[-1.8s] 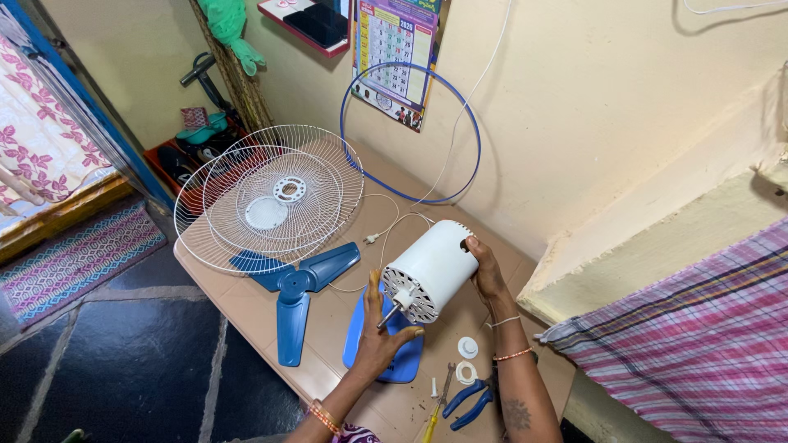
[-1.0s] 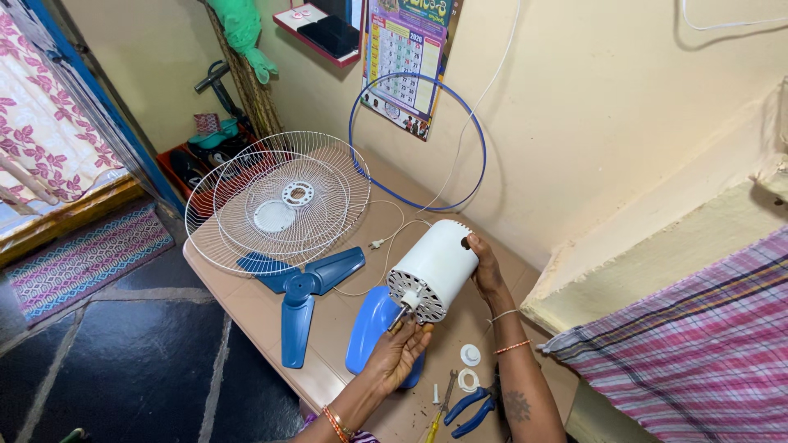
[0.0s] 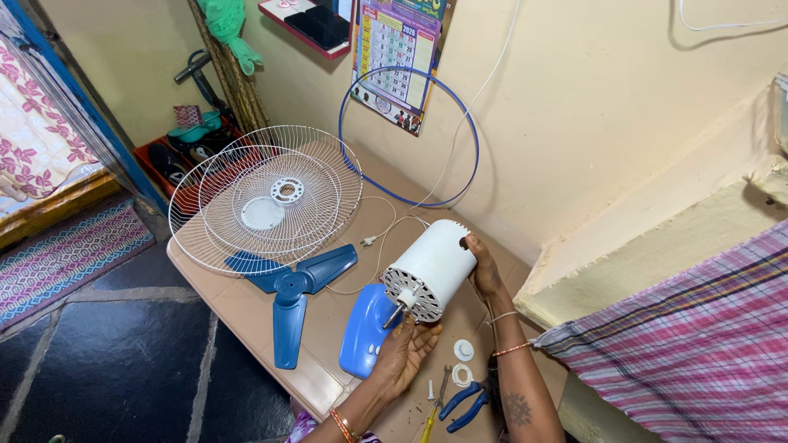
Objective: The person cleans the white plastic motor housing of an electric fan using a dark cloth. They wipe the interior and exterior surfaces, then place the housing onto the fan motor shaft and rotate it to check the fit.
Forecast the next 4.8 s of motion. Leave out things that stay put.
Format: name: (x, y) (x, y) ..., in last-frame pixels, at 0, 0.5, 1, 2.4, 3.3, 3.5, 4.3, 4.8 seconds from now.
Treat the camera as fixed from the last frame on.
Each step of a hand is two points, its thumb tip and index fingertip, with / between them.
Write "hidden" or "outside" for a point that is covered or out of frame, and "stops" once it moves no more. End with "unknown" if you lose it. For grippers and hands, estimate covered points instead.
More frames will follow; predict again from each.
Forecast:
left hand: (409, 317)/(425, 318) (408, 317)/(413, 316) (398, 312)/(406, 316) (391, 311)/(400, 319) (400, 315)/(410, 318) (402, 321)/(407, 318) (408, 320)/(401, 312) (411, 326)/(393, 293)
right hand: (473, 238)/(457, 242) (474, 231)/(453, 233) (433, 312)/(462, 266) (430, 309)/(470, 268) (424, 311)/(460, 270) (430, 313)/(462, 262) (428, 314)/(458, 267) (434, 327)/(462, 254)

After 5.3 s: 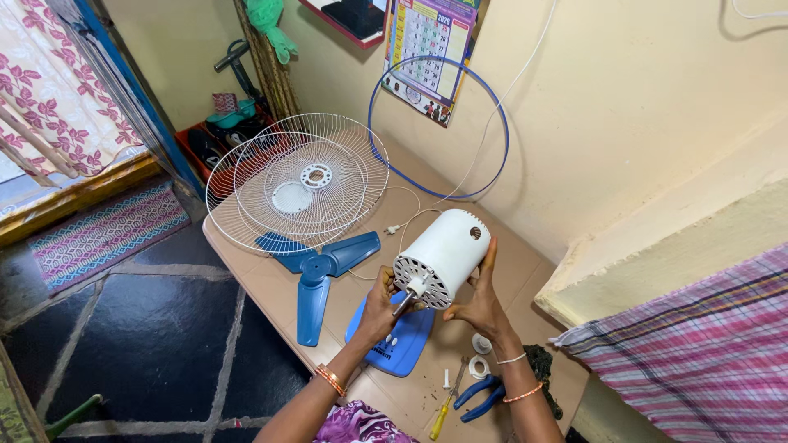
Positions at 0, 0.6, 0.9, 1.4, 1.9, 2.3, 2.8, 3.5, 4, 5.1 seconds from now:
white plastic fan motor housing: (445, 255) (445, 256) (447, 256) (450, 256) (450, 253) (451, 253) (438, 243) (426, 243) stops
left hand: (425, 307)/(406, 281) (407, 294)/(407, 280) (407, 289)/(406, 278) (405, 288)/(410, 276) (405, 286)/(406, 271) (404, 280)/(412, 270) (406, 276)/(416, 267) (399, 291)/(407, 270) (397, 295)/(404, 270) (401, 313)/(392, 214)
right hand: (444, 321)/(496, 240) (434, 315)/(492, 240) (433, 312)/(494, 240) (437, 313)/(497, 241) (440, 313)/(498, 241) (450, 309)/(493, 233) (477, 262)/(480, 219) (416, 248)/(446, 198) stops

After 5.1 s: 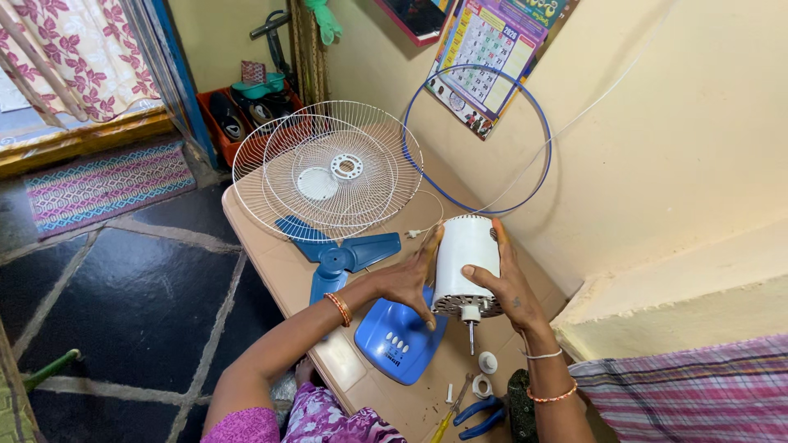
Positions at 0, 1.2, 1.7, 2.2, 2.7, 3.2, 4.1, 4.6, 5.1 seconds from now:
white plastic fan motor housing: (468, 263) (467, 268) (453, 251) (472, 284) (473, 265) (476, 269) (477, 272) (478, 273) (489, 276)
left hand: (432, 329)/(438, 227) (437, 326)/(431, 305) (426, 317)/(414, 268) (441, 255)/(454, 224) (478, 242)/(471, 221) (479, 245)/(477, 227) (433, 296)/(476, 220) (435, 285)/(484, 224) (439, 280)/(501, 236)
right hand: (468, 270)/(496, 222) (463, 278)/(494, 227) (457, 266)/(487, 221) (473, 345)/(509, 342) (419, 289)/(502, 322) (422, 284)/(504, 317) (433, 308)/(491, 323) (439, 313)/(459, 306) (442, 328)/(507, 300)

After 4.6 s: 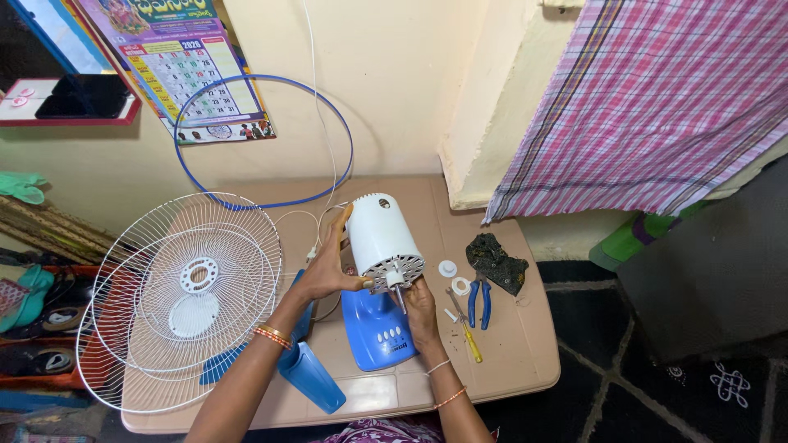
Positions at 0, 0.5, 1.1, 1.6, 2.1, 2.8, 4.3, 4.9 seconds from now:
left hand: (367, 283)/(348, 205) (365, 278)/(367, 200) (394, 301)/(347, 238) (400, 291)/(360, 239) (423, 288)/(357, 269) (426, 277)/(367, 271) (427, 274)/(365, 270) (425, 292)/(372, 277)
right hand: (392, 290)/(398, 269) (404, 300)/(418, 231) (429, 263)/(407, 206) (422, 266)/(400, 214) (416, 266)/(389, 213) (417, 210)/(389, 206) (416, 214)/(398, 204) (427, 225)/(408, 197)

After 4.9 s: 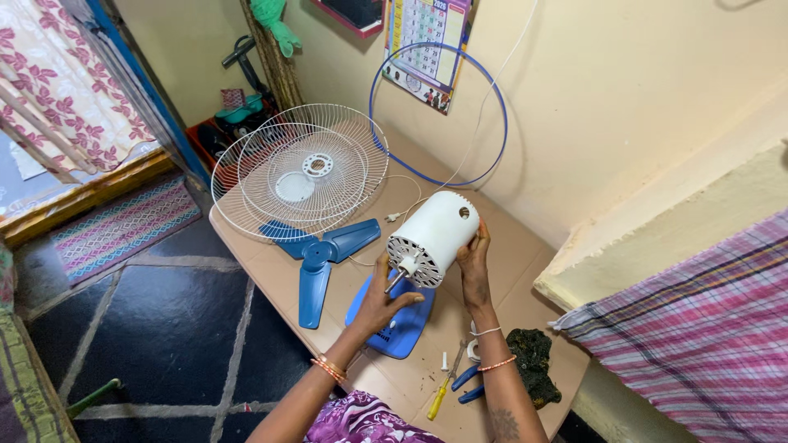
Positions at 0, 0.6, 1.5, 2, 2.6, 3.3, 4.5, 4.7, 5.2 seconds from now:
white plastic fan motor housing: (435, 235) (435, 234) (431, 231) (422, 227) (421, 217) (417, 218) (434, 229) (435, 231) (440, 235)
left hand: (420, 300)/(392, 250) (456, 205)/(453, 180) (408, 243)/(431, 185) (389, 261)/(435, 181) (395, 255)/(439, 183) (384, 262)/(428, 183) (466, 294)/(430, 230) (460, 286)/(415, 224) (448, 283)/(411, 223)
right hand: (465, 248)/(477, 220) (432, 293)/(484, 214) (441, 294)/(482, 218) (433, 281)/(466, 188) (428, 272)/(451, 191) (432, 272)/(448, 192) (466, 189)/(444, 205) (462, 196)/(446, 211) (466, 200)/(453, 209)

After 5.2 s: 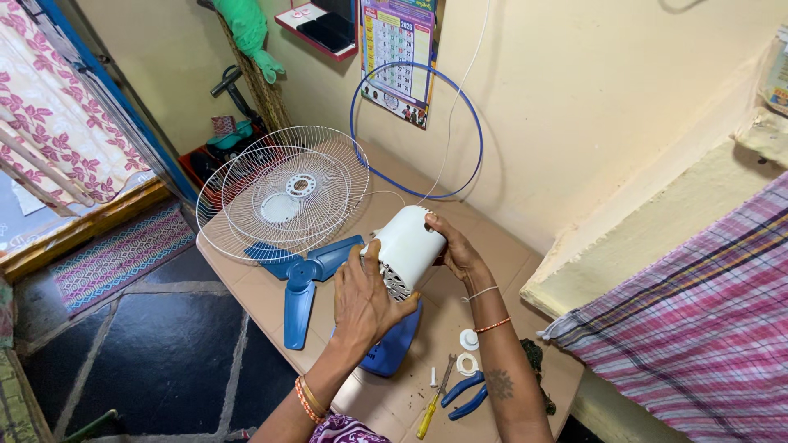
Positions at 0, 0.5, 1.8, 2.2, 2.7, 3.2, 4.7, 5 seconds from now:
white plastic fan motor housing: (405, 250) (404, 248) (395, 244) (395, 245) (389, 244) (391, 243) (399, 243) (402, 244)
left hand: (414, 298)/(372, 240) (404, 294)/(376, 237) (401, 285)/(375, 241) (402, 287)/(375, 241) (401, 285)/(377, 243) (378, 279)/(364, 253) (381, 309)/(362, 306) (375, 308)/(357, 309)
right hand: (431, 214)/(423, 224) (438, 239)/(454, 213) (419, 291)/(425, 290) (423, 303)/(430, 299) (417, 290)/(425, 288) (445, 292)/(439, 298) (419, 300)/(423, 295) (419, 300)/(422, 295)

